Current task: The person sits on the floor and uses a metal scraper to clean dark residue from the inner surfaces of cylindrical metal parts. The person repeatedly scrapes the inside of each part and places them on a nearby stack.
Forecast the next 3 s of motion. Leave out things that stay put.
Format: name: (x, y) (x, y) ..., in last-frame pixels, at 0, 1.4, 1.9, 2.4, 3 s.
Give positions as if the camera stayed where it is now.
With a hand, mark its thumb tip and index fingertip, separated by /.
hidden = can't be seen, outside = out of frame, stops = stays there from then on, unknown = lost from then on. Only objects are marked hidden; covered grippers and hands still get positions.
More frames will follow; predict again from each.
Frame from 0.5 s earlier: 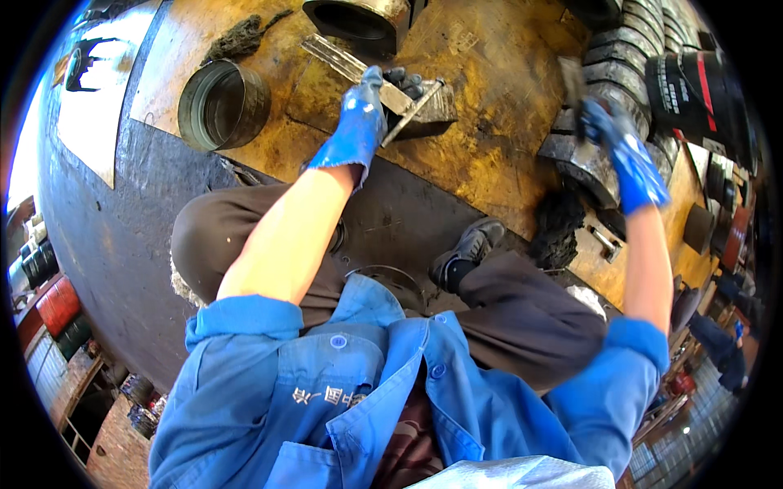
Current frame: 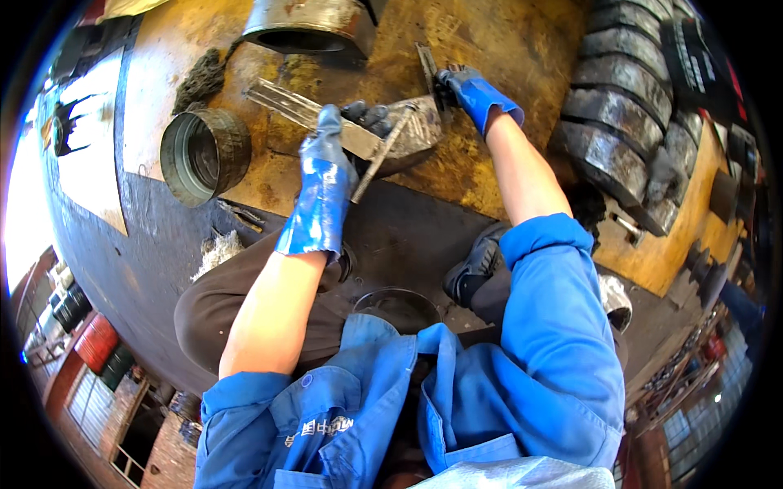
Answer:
flat metal scraper plate: (431, 76) (538, 214) (489, 185) (496, 156) (499, 141)
left hand: (332, 104)/(359, 106) (325, 95)/(348, 88) (325, 92)/(347, 86) (331, 91)/(354, 88) (323, 93)/(347, 93)
right hand: (445, 76)/(440, 85) (548, 221)/(550, 210) (484, 179)/(491, 176) (500, 142)/(499, 148) (503, 139)/(504, 137)

